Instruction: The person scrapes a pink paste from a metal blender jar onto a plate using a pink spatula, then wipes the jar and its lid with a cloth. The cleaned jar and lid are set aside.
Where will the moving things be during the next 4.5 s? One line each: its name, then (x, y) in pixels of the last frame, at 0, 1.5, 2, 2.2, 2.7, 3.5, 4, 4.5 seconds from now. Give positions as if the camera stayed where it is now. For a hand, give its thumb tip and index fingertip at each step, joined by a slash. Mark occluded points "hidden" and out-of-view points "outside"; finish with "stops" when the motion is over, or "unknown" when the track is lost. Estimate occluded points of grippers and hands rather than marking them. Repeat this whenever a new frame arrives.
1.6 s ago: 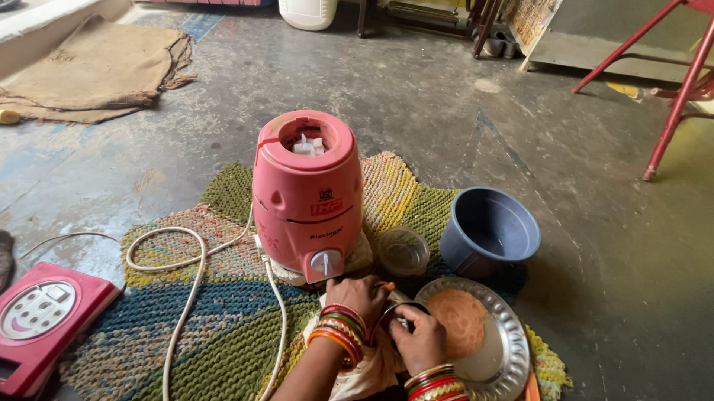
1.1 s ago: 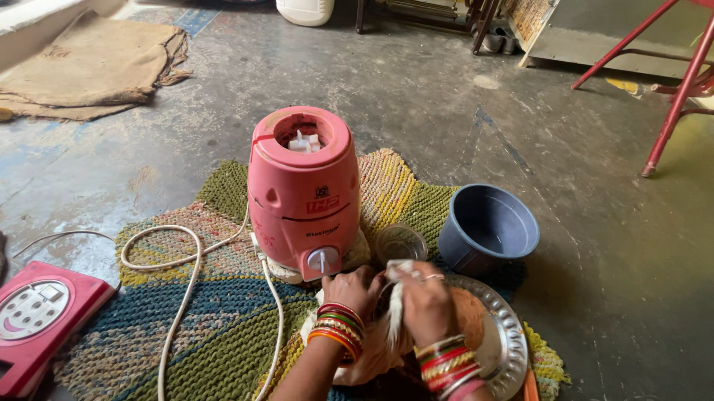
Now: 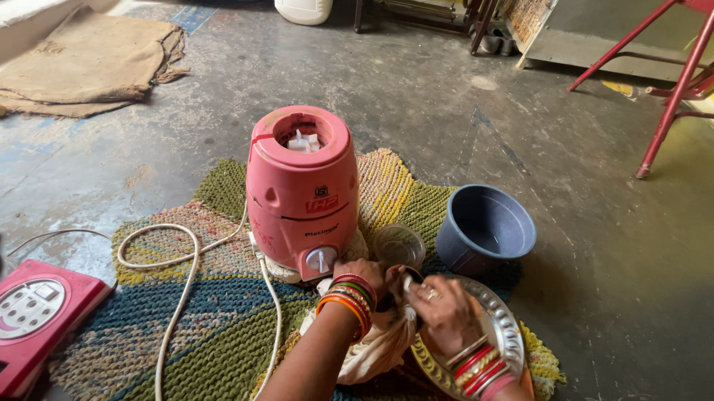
steel blender jar with pink handle: (398, 286) (412, 287) (414, 287) (412, 287) (414, 291) (401, 286) (405, 288) (404, 296)
off-white cloth: (375, 348) (376, 345) (366, 353) (365, 354) (365, 359) (375, 350) (365, 354) (364, 357)
left hand: (400, 266)/(382, 274) (411, 268)/(383, 283) (410, 268)/(382, 281) (406, 268)/(386, 279) (408, 268)/(392, 272) (394, 256)/(373, 279) (397, 265)/(383, 272) (382, 262)/(370, 269)
right hand: (426, 300)/(411, 289) (408, 303)/(421, 290) (394, 302)/(395, 298) (388, 298)/(392, 290) (386, 301)/(389, 293) (400, 290)/(402, 283) (388, 320)/(381, 311) (380, 333)/(390, 307)

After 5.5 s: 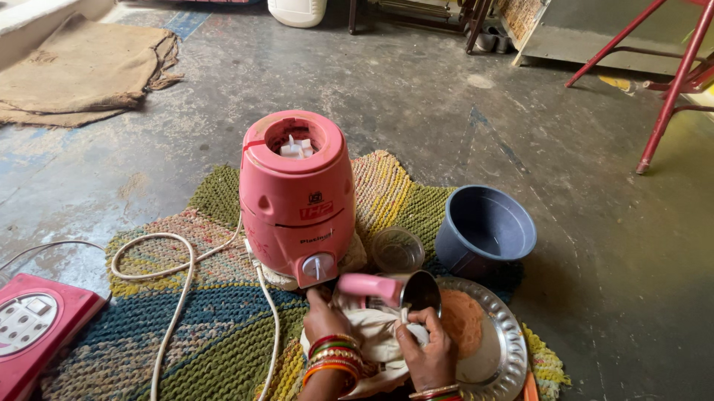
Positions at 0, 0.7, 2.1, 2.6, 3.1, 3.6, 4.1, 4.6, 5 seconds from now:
steel blender jar with pink handle: (411, 294) (411, 299) (396, 279) (408, 296) (409, 299) (408, 306) (408, 311) (407, 310) (407, 323)
off-white cloth: (376, 340) (369, 371) (390, 336) (370, 371) (368, 367) (370, 370) (366, 380) stops
left hand: (328, 306)/(326, 305) (406, 273)/(400, 273) (392, 273)/(395, 270) (401, 277)/(393, 275) (404, 288)/(396, 280) (404, 293)/(396, 288) (402, 289)/(396, 282) (399, 295)/(385, 250) (414, 312)/(382, 263)
right hand: (400, 324)/(409, 323) (388, 335)/(389, 320) (423, 271)/(428, 270) (392, 315)/(389, 297) (392, 353)/(384, 324) (391, 361)/(391, 343) (368, 359)/(370, 327) (376, 357)/(374, 327) (389, 353)/(384, 322)

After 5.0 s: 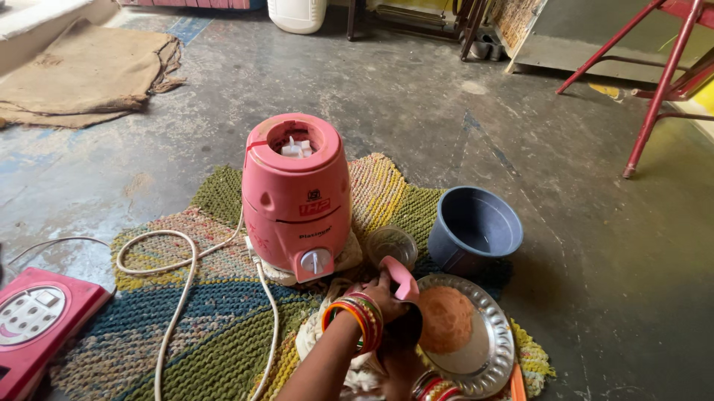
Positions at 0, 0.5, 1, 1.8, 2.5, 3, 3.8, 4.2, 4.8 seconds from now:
steel blender jar with pink handle: (400, 320) (403, 322) (400, 308) (395, 303) (399, 302) (397, 299) (397, 304) (399, 307) (399, 301)
off-white cloth: (361, 376) (365, 379) (358, 376) (363, 371) (364, 368) (365, 361) (357, 365) (361, 367) (368, 362)
left hand: (408, 309)/(378, 262) (412, 306)/(386, 269) (399, 304)/(371, 270) (389, 284)/(379, 279) (392, 296)/(398, 283) (380, 306)/(398, 286) (389, 305)/(404, 289) (387, 308)/(404, 291) (393, 295)/(391, 281)
right hand: (383, 349)/(379, 320) (361, 344)/(365, 318) (367, 329)/(368, 307) (372, 331)/(366, 318) (381, 326)/(380, 323) (384, 318)/(385, 316) (391, 315)/(397, 299) (390, 342)/(396, 321) (399, 331)/(398, 316)

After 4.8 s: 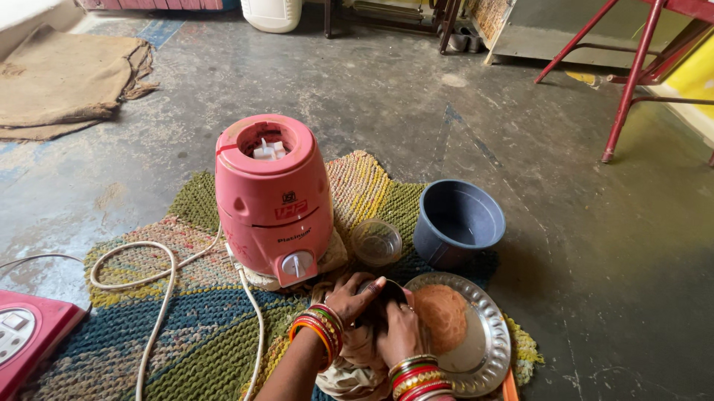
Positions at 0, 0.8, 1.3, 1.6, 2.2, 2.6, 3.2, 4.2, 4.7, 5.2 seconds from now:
off-white cloth: (358, 362) (359, 364) (349, 366) (350, 362) (364, 351) (366, 354) (365, 349) (355, 366) stops
left hand: (380, 293)/(379, 279) (383, 290)/(376, 280) (381, 282)/(371, 277) (380, 281)/(369, 276) (373, 302)/(388, 279) (368, 296)/(378, 273) (364, 280)/(366, 268) (383, 284)/(371, 279) (379, 272)/(369, 276) (382, 281)/(374, 276)
right hand: (388, 329)/(387, 314) (392, 340)/(386, 330) (372, 305)/(372, 296) (381, 311)/(381, 302) (391, 303)/(392, 289) (395, 308)/(398, 298) (387, 305)/(383, 298) (384, 313)/(379, 303) (374, 317)/(372, 301) (375, 317)/(372, 303)

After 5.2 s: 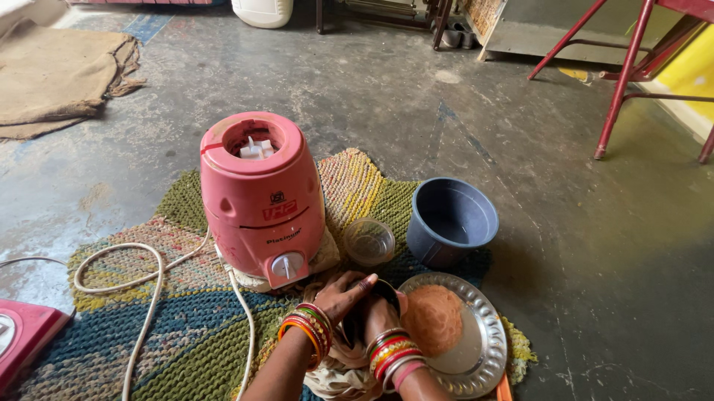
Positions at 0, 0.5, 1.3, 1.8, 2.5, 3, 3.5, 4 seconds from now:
off-white cloth: (344, 368) (357, 357) (348, 358) (347, 367) stops
right hand: (369, 317)/(366, 303) (382, 310)/(389, 307) (371, 302)/(374, 290) (372, 315)/(372, 302) (374, 323)/(370, 315) (374, 315)/(372, 305) (372, 317)/(372, 308) (369, 325)/(363, 309)

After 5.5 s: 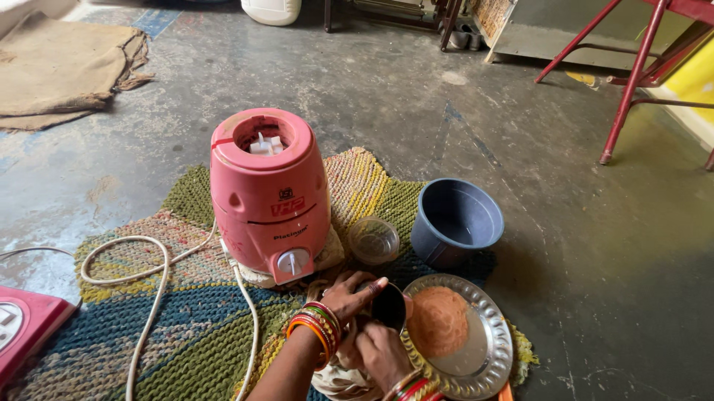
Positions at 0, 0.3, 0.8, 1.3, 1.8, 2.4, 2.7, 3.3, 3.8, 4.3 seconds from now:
steel blender jar with pink handle: (385, 305) (383, 302) (387, 300) (390, 304) (393, 304) (391, 301) (386, 306) (384, 303) (360, 299) (366, 305)
left hand: (381, 285)/(371, 281) (383, 289)/(379, 281) (385, 285)/(376, 282) (389, 285)/(378, 283) (391, 289)/(380, 283) (386, 285)/(375, 283) (388, 290)/(379, 283) (385, 285)/(374, 282) (337, 259)/(344, 277) (365, 236)/(356, 244)
right hand: (365, 339)/(364, 338) (382, 322)/(377, 312) (361, 309)/(363, 298) (359, 309)/(362, 302) (360, 312)/(364, 304) (377, 317)/(393, 302) (370, 337)/(359, 317) (376, 329)/(367, 327) (404, 345)/(405, 356) (399, 354)/(392, 357)

